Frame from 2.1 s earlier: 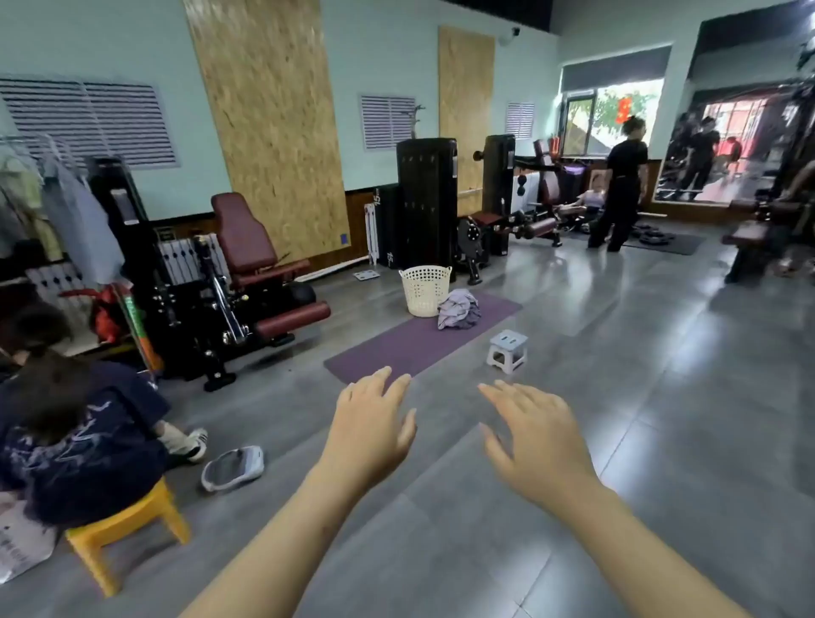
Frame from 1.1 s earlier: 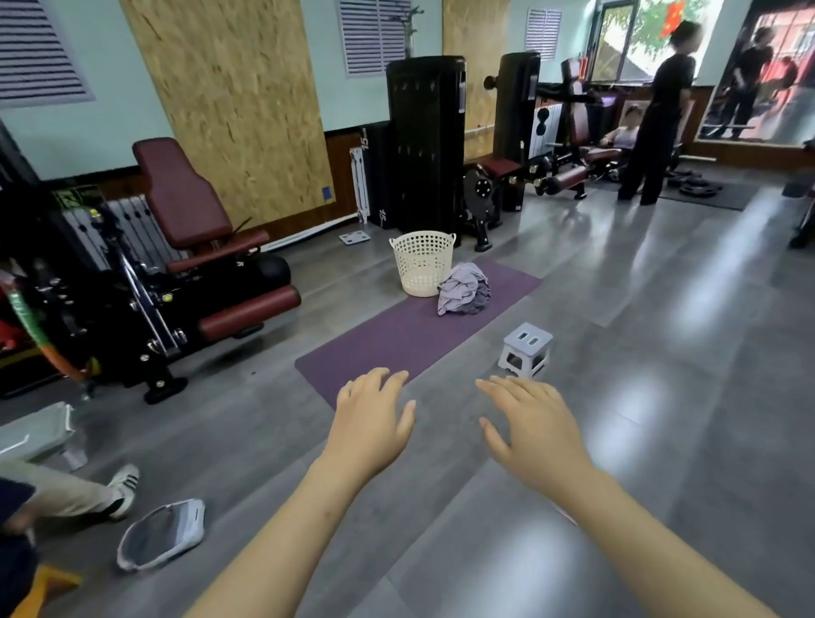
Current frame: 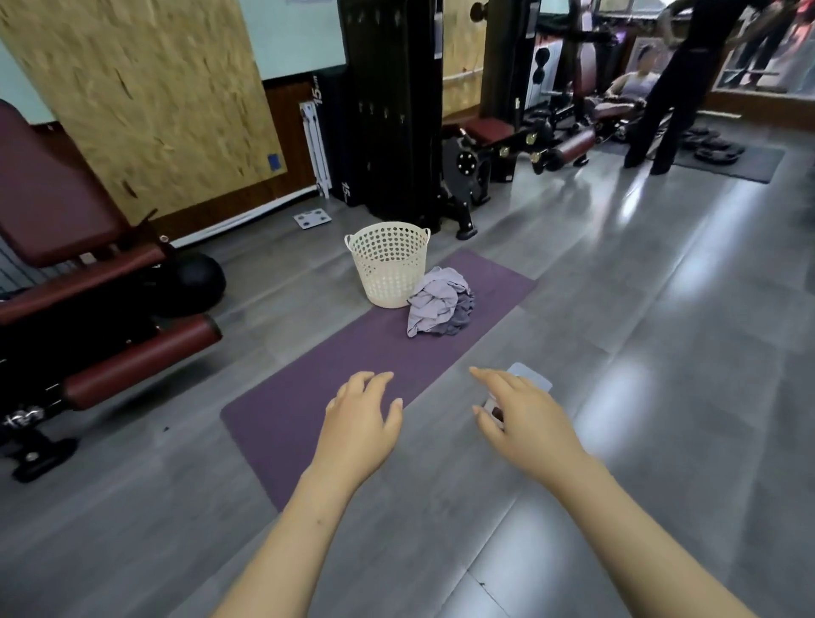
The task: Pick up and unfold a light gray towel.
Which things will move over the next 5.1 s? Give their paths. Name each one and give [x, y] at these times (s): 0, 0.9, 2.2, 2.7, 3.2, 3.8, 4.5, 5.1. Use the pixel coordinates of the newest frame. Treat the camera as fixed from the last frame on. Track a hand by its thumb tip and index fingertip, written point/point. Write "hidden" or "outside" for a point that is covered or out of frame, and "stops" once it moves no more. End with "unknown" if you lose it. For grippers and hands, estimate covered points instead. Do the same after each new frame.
light gray towel: [436, 299] [436, 299] [436, 299] [436, 299] [436, 299] [435, 303] [442, 303] [454, 293]
left hand: [396, 395]/[388, 368] [421, 228]/[418, 220] [419, 177]/[415, 173] [419, 212]/[416, 217] [422, 276]/[419, 281] [421, 290]/[414, 288] [434, 287]/[423, 297] [442, 279]/[433, 284]
right hand: [473, 398]/[468, 360] [469, 230]/[467, 217] [445, 171]/[442, 166] [436, 206]/[432, 204] [431, 273]/[429, 271] [431, 281]/[429, 285] [449, 279]/[454, 276] [459, 269]/[466, 264]

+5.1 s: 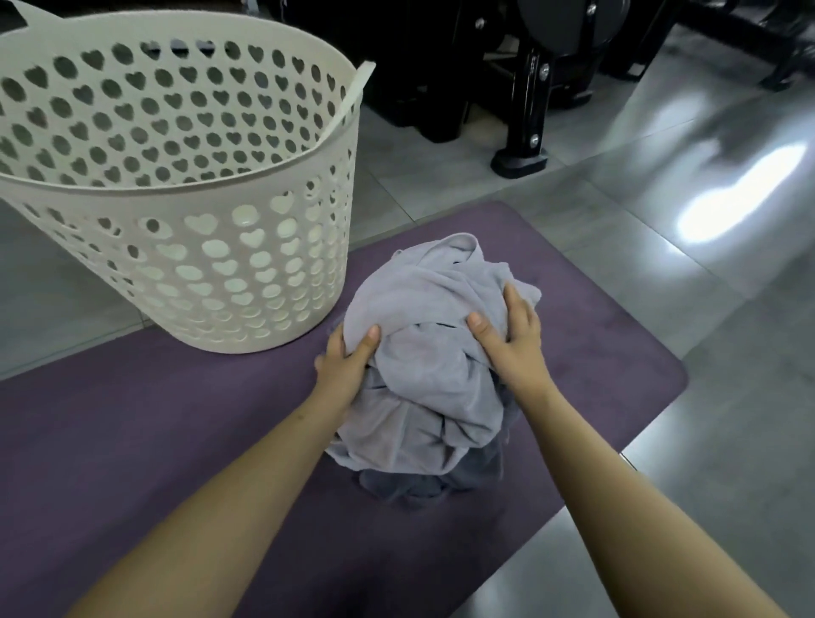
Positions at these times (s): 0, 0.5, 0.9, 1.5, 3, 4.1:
light gray towel: [420, 370] [380, 380] [95, 482] outside [77, 588] outside
left hand: [377, 321]/[351, 315] [260, 282]/[261, 301] outside outside outside outside
right hand: [463, 312]/[500, 280] [420, 298]/[419, 309] [179, 226]/[185, 240] outside [43, 522]/[35, 504] outside/[12, 344]

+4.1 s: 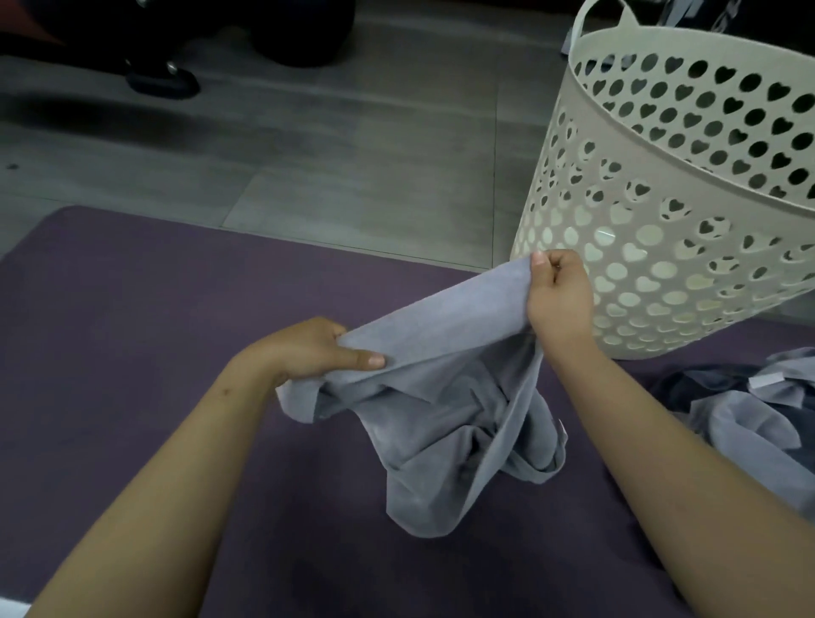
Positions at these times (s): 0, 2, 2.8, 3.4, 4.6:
light gray towel: [446, 389] [304, 453] [258, 448] [299, 453] [342, 416]
left hand: [395, 360]/[365, 368] [60, 516]/[77, 507] [12, 555]/[38, 548] [196, 496]/[177, 468] [343, 321]/[339, 338]
right hand: [543, 248]/[534, 258] [345, 316]/[343, 317] [239, 292]/[233, 289] [300, 451]/[310, 403] [422, 413]/[419, 414]

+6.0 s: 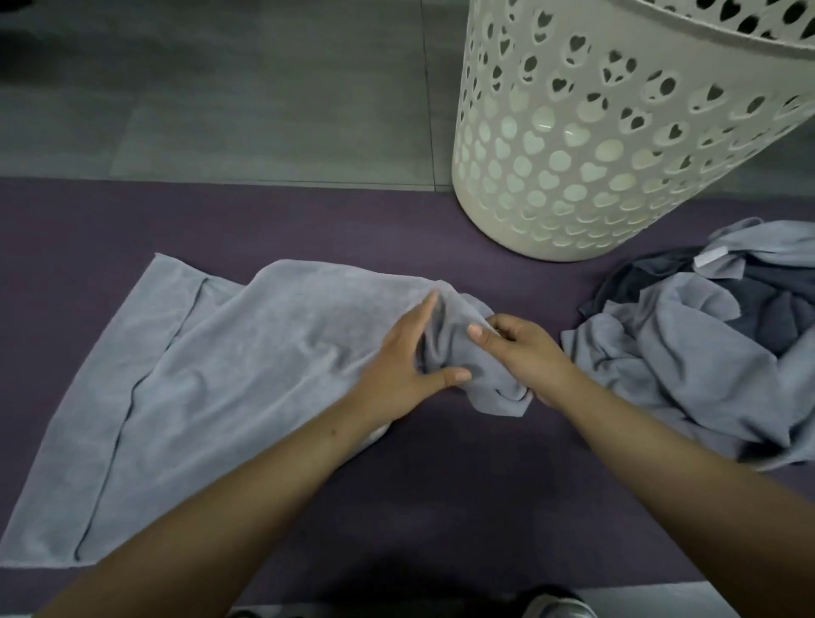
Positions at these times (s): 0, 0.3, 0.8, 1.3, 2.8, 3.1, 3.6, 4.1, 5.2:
light gray towel: [280, 376] [270, 361] [270, 357] [344, 371] [528, 335] [523, 356] [609, 386] [421, 395] [281, 412]
left hand: [473, 372]/[444, 292] [428, 314]/[398, 331] [425, 279]/[433, 292] [454, 191]/[464, 210] [765, 122]/[772, 132] [726, 47]/[712, 60] [741, 105]/[736, 137] [432, 158]/[444, 176] [124, 319]/[125, 316]
right hand: [464, 326]/[473, 347] [461, 313]/[450, 309] [462, 286]/[462, 287] [510, 281]/[523, 295] [664, 299]/[647, 307] [679, 366]/[653, 374] outside [590, 252]/[596, 299] [345, 292]/[354, 284]

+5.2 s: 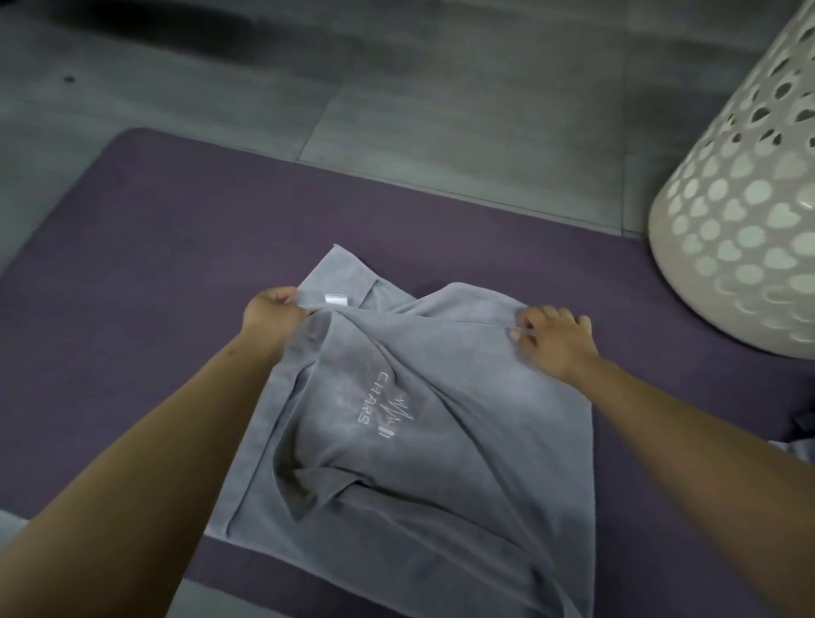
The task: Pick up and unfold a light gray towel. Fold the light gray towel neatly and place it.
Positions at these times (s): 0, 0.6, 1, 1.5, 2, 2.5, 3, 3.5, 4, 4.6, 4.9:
light gray towel: [427, 440] [461, 425] [455, 427] [456, 426] [455, 419] [450, 417] [442, 412] [429, 415] [434, 415] [418, 418] [419, 416]
left hand: [304, 306]/[301, 301] [353, 256]/[361, 260] [349, 249]/[353, 259] [357, 240]/[359, 248] [345, 233]/[343, 241] [341, 246]/[331, 246] [350, 326]/[323, 307] [285, 344]/[278, 353] [270, 428]/[273, 457] [200, 429]/[201, 432] [229, 444]/[199, 442]
right hand: [515, 328]/[519, 320] [593, 336]/[621, 359] [602, 349]/[609, 345] [619, 348]/[644, 367] [624, 317]/[635, 334] [604, 320]/[613, 317] [546, 361]/[544, 321] [493, 454]/[483, 398] [477, 538]/[495, 522] [446, 584]/[452, 584] [490, 564]/[503, 547]

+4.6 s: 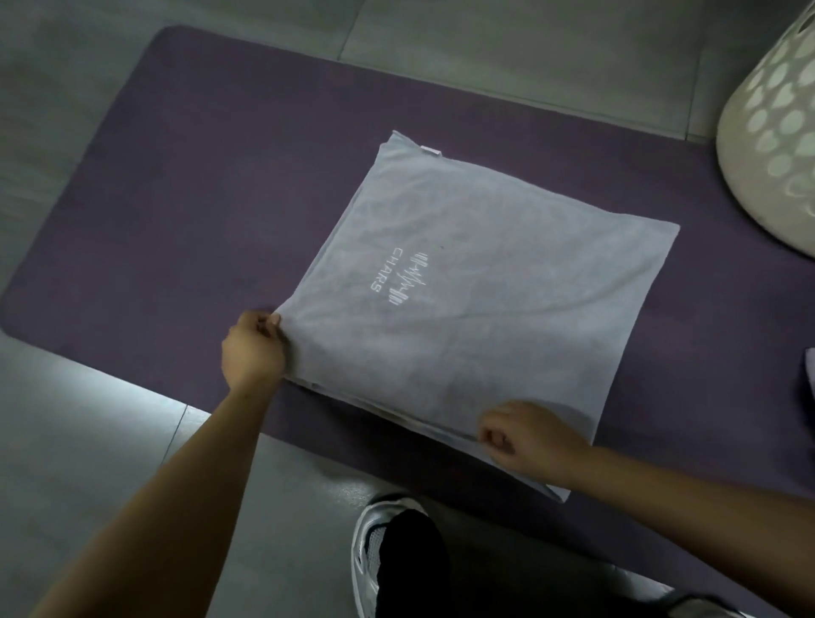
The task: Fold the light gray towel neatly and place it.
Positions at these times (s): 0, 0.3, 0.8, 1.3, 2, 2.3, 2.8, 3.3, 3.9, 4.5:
light gray towel: [465, 308] [465, 309] [466, 302] [477, 321] [482, 319] [482, 319] [482, 319] [493, 316] [485, 322] [485, 322]
left hand: [266, 314]/[266, 319] [291, 330]/[264, 329] [281, 324]/[269, 343] [295, 354]/[275, 370] [437, 376]/[426, 338] [443, 351]/[426, 307] [394, 206]/[379, 182] [377, 148]/[377, 149] [431, 202]/[392, 155] [440, 195]/[398, 157]
right hand: [484, 448]/[488, 449] [522, 439]/[535, 427] [573, 432]/[585, 429] [591, 471]/[615, 487] [538, 422]/[532, 366] [551, 351]/[570, 313] [533, 289]/[553, 258] [533, 292]/[552, 257] [584, 235]/[593, 219] [635, 203]/[640, 178]

